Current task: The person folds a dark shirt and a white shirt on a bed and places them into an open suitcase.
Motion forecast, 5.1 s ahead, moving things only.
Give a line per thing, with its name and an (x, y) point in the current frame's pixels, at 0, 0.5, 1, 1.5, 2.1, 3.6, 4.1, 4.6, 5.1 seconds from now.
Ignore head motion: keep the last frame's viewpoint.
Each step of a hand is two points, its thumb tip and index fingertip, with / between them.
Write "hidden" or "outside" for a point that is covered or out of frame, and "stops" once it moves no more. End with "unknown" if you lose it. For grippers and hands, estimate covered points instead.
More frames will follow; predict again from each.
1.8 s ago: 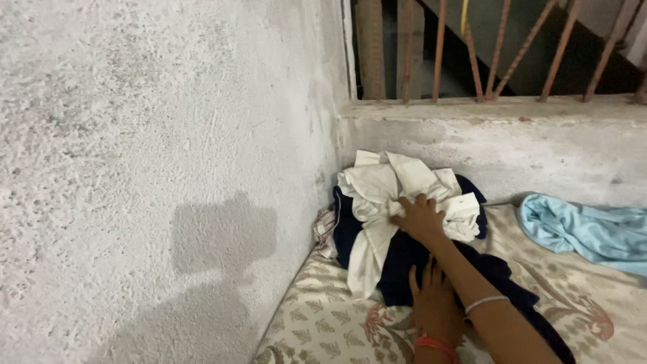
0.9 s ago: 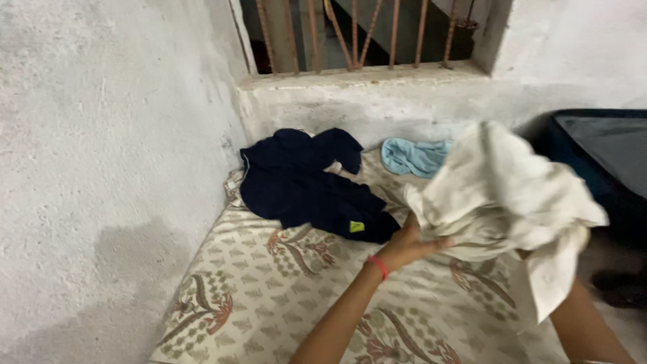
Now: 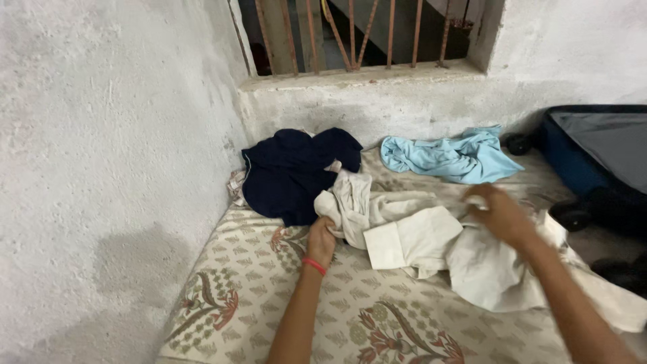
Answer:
white button-up shirt: (460, 243) (474, 240) (484, 246) (470, 251) (439, 239) (462, 256) (463, 253) stops
left hand: (331, 220)/(332, 207) (335, 199)/(340, 194) (349, 187)/(326, 160) (380, 207)/(374, 202) (375, 217)/(369, 208) (399, 225)/(388, 218) (399, 221)/(390, 200) (397, 225)/(400, 209) (396, 222)/(397, 217)
right hand: (468, 211)/(465, 203) (405, 252)/(396, 245) (403, 271)/(399, 263) (462, 184)/(453, 187) (425, 183)/(433, 176) (407, 227)/(405, 223) (401, 229)/(405, 221) stops

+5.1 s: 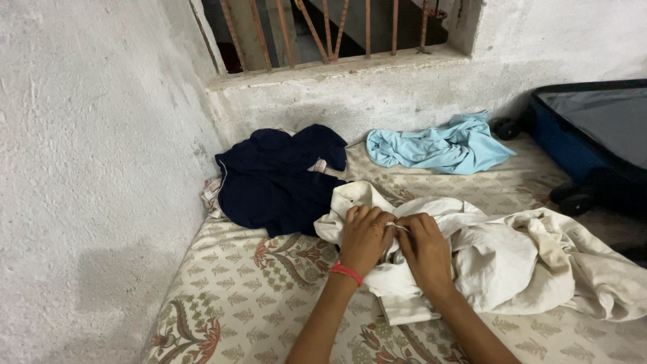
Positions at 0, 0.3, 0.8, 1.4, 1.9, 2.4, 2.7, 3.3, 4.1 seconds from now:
left hand: (394, 226)/(394, 220) (363, 203)/(364, 198) (381, 207)/(377, 201) (380, 248)/(383, 244) (374, 244)/(370, 247) (372, 251)/(372, 248) (385, 241)/(384, 237) (402, 231)/(397, 228) (400, 222)/(385, 221)
right hand: (399, 231)/(402, 223) (414, 227)/(414, 220) (411, 228)/(412, 220) (405, 238)/(407, 228) (407, 234)/(408, 223) (405, 237)/(410, 228) (408, 232)/(414, 226) (405, 224)/(408, 215) (408, 226)/(407, 221)

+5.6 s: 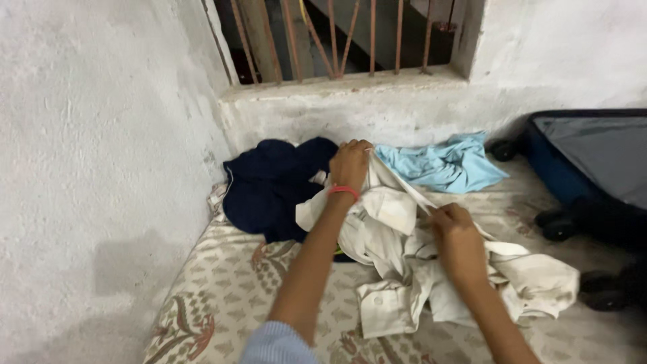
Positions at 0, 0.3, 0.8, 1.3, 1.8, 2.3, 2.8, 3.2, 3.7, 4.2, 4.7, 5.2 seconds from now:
white button-up shirt: (425, 253) (452, 247) (423, 262) (414, 268) (408, 268) (412, 271) (409, 272) (410, 273) (411, 274) (411, 273) (423, 259) (418, 262)
left hand: (366, 151)/(370, 150) (376, 161)/(379, 159) (366, 180)/(364, 163) (367, 228)/(367, 222) (394, 224)/(392, 222) (394, 233)/(391, 230) (394, 234)/(381, 230) (391, 232)/(381, 224) (394, 235)/(403, 218) (398, 234)/(398, 224) (376, 188)/(382, 185) (398, 213)/(384, 208)
right hand: (434, 225)/(431, 207) (398, 230)/(395, 199) (395, 232)/(387, 224) (403, 223)/(406, 220) (408, 225)/(407, 216) (399, 235)/(402, 227) (400, 237)/(402, 233) (396, 240)/(402, 233) (400, 237)/(405, 230) (404, 236)/(408, 233) (436, 229)/(437, 224) (422, 235)/(426, 231)

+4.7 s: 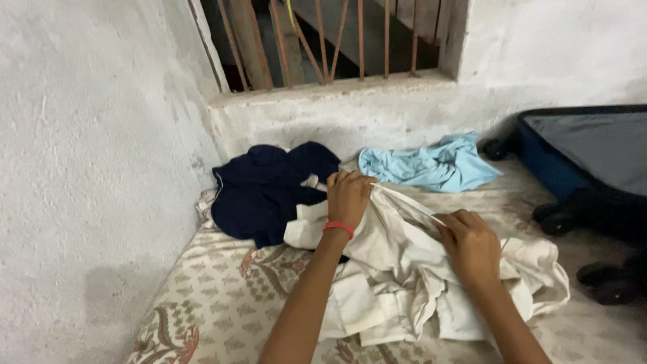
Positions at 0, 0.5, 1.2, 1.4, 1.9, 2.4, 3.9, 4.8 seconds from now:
white button-up shirt: (425, 258) (420, 261) (421, 269) (420, 269) (419, 272) (419, 271) (418, 269) (422, 265)
left hand: (371, 185)/(377, 182) (396, 209)/(381, 205) (397, 238)/(393, 235) (403, 242)/(397, 241) (414, 240)/(407, 241) (411, 238)/(406, 237) (401, 204)/(395, 192) (414, 241)/(410, 234)
right hand: (437, 224)/(438, 219) (423, 231)/(426, 227) (428, 238)/(432, 228) (427, 238)/(433, 233) (423, 240)/(424, 237) (416, 246)/(427, 236) (433, 238)/(439, 231) (447, 227)/(451, 225)

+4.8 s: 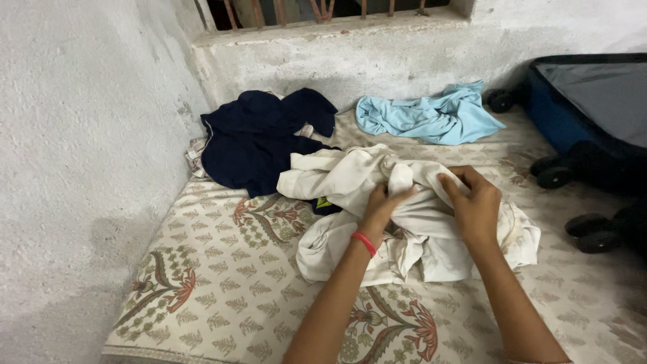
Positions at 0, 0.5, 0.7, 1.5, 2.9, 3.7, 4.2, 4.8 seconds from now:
white button-up shirt: (412, 214) (409, 218) (410, 214) (408, 195) (393, 184) (388, 168) (385, 169) (399, 174)
left hand: (406, 190)/(403, 184) (380, 184)/(390, 179) (398, 183)/(389, 179) (422, 208)/(403, 197) (451, 192)/(447, 204) (465, 147)/(471, 139) (460, 142)/(461, 147) (418, 104)/(437, 104)
right hand: (442, 177)/(446, 175) (442, 188)/(442, 187) (436, 186)/(434, 185) (449, 196)/(453, 195) (476, 165)/(480, 157) (488, 142)/(488, 132) (477, 150)/(479, 145) (478, 179)/(480, 184)

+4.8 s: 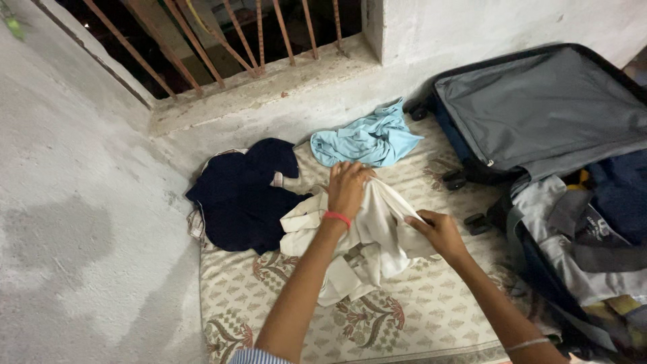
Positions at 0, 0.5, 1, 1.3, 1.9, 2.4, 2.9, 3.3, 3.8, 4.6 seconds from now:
white button-up shirt: (362, 231) (370, 227) (387, 233) (374, 228) (395, 215) (376, 228) (373, 229) (374, 229) (374, 223) (384, 227)
left hand: (361, 180)/(373, 176) (413, 225)/(395, 213) (357, 226)/(345, 224) (417, 235)/(403, 224) (362, 186)/(364, 186) (425, 237)/(424, 230) (417, 229)/(416, 231) (423, 232)/(414, 229) (431, 212)/(427, 211) (435, 207)/(431, 205)
right hand: (408, 222)/(410, 219) (429, 211)/(434, 208) (448, 198)/(446, 193) (439, 221)/(440, 216) (453, 161)/(452, 163) (456, 224)/(446, 217) (441, 215)/(446, 213) (439, 214)/(441, 210) (441, 203)/(441, 201) (448, 207)/(446, 198)

